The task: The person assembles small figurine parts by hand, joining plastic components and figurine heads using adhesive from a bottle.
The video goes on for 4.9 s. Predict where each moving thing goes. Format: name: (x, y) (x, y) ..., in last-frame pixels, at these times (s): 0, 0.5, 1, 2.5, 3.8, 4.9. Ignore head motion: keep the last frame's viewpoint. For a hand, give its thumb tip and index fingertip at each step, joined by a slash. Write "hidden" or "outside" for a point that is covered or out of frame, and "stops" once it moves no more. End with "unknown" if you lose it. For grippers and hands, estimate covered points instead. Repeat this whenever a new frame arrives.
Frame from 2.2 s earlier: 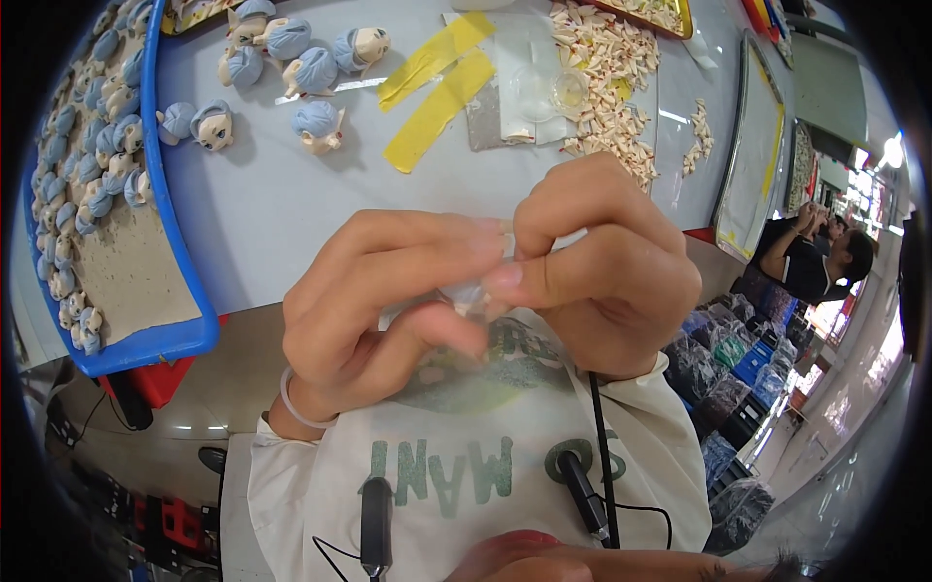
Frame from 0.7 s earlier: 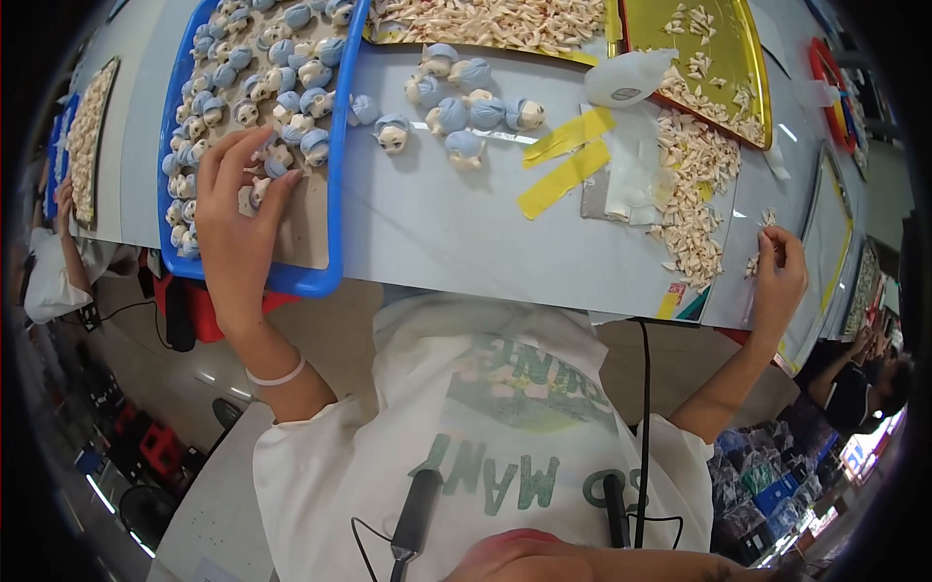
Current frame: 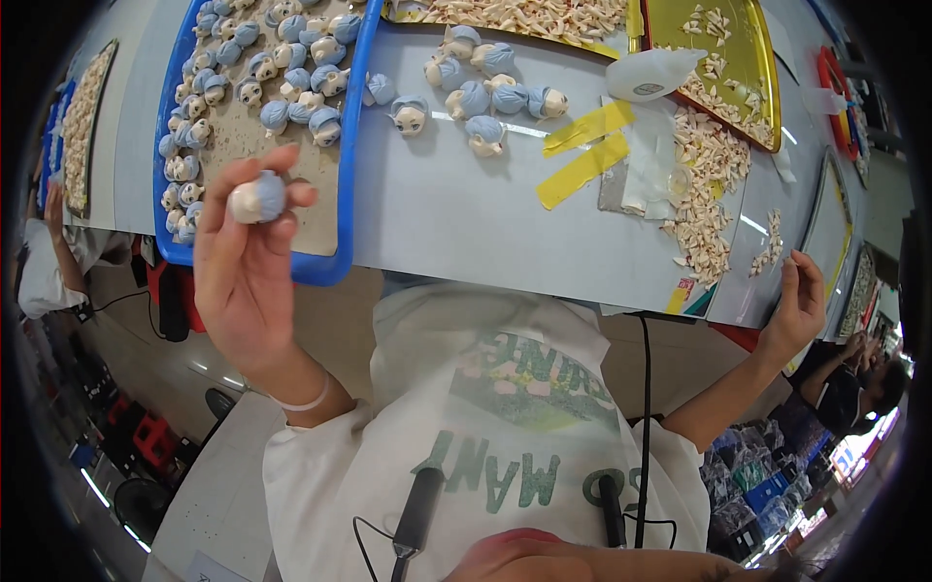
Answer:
blue-haired figurine head: (258, 198) (436, 233) (490, 251) (582, 313) (414, 61) (414, 61)
blue-haired figurine head: (270, 176) (270, 176) (270, 176) (270, 176) (289, 167) (479, 248)
small cream plastic ear piece: hidden (770, 246) (721, 204) (602, 310) hidden hidden
left hand: (224, 217)/(246, 161) (463, 296)/(441, 188) (521, 313)/(511, 200) (590, 337)/(608, 272) (313, 188)/(292, 150) (469, 270)/(475, 193)
right hand: (791, 264)/(796, 255) (773, 253)/(780, 246) (726, 209)/(736, 199) (593, 310)/(629, 297) (776, 217)/(779, 215) (792, 250)/(793, 239)

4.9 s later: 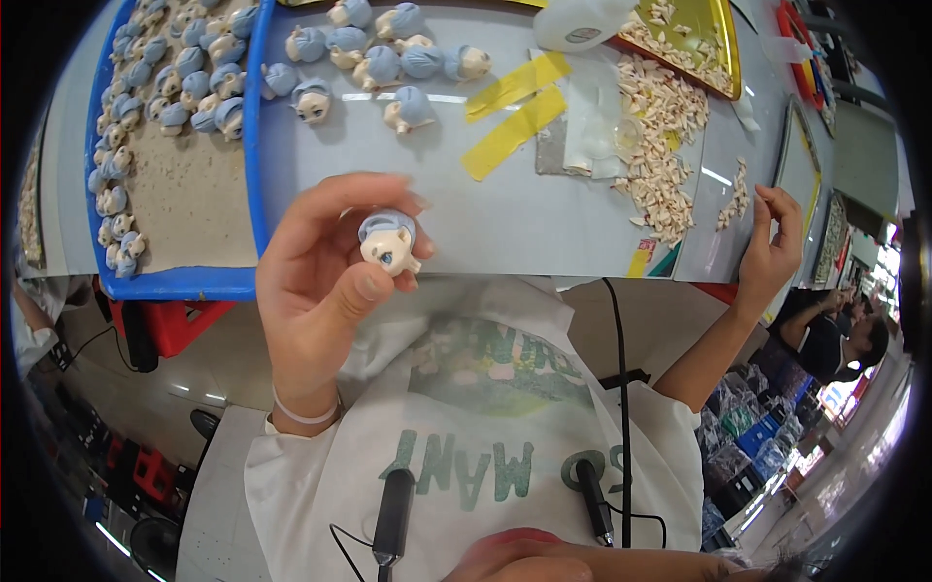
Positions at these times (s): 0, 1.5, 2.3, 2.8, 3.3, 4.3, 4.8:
blue-haired figurine head: (387, 243) (483, 238) (502, 282) (632, 217) (545, 282) (506, 276) (488, 286)
small cream plastic ear piece: hidden (624, 130) (526, 285) (654, 224) (579, 277) hidden hidden
left hand: (374, 273)/(385, 178) (483, 283)/(479, 202) (517, 329)/(519, 237) (480, 239)/(479, 205) (570, 321)/(576, 246) (522, 320)/(527, 230) (513, 321)/(515, 241)
right hand: (761, 199)/(762, 188) (637, 136)/(645, 124) (528, 283)/(552, 267) (629, 239)/(646, 228) (599, 286)/(615, 263) (525, 296)/(529, 286) (531, 290)/(541, 303)

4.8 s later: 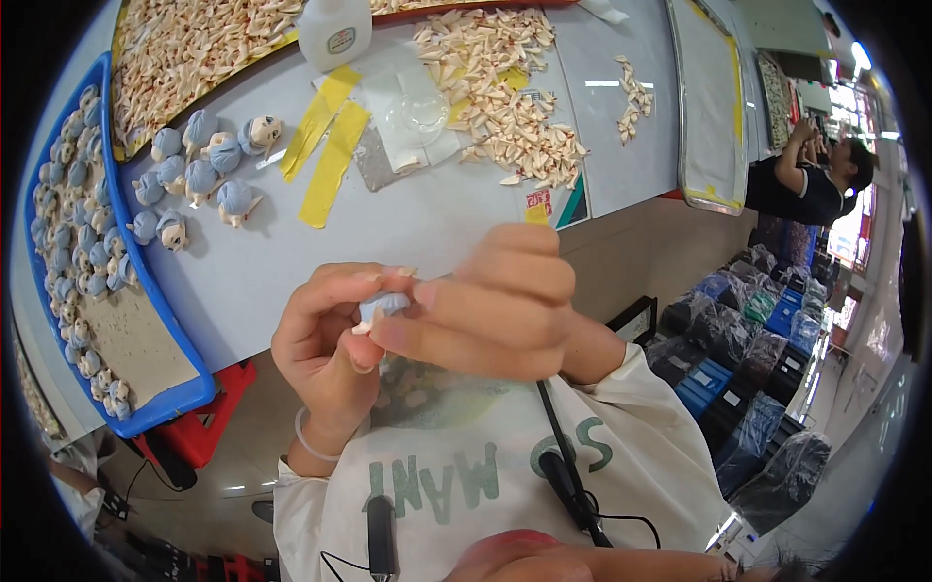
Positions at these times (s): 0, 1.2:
blue-haired figurine head: (383, 311) (264, 158)
left hand: (357, 357)/(354, 274) (120, 306)/(103, 284)
right hand: (396, 309)/(388, 326) (671, 87)/(664, 66)

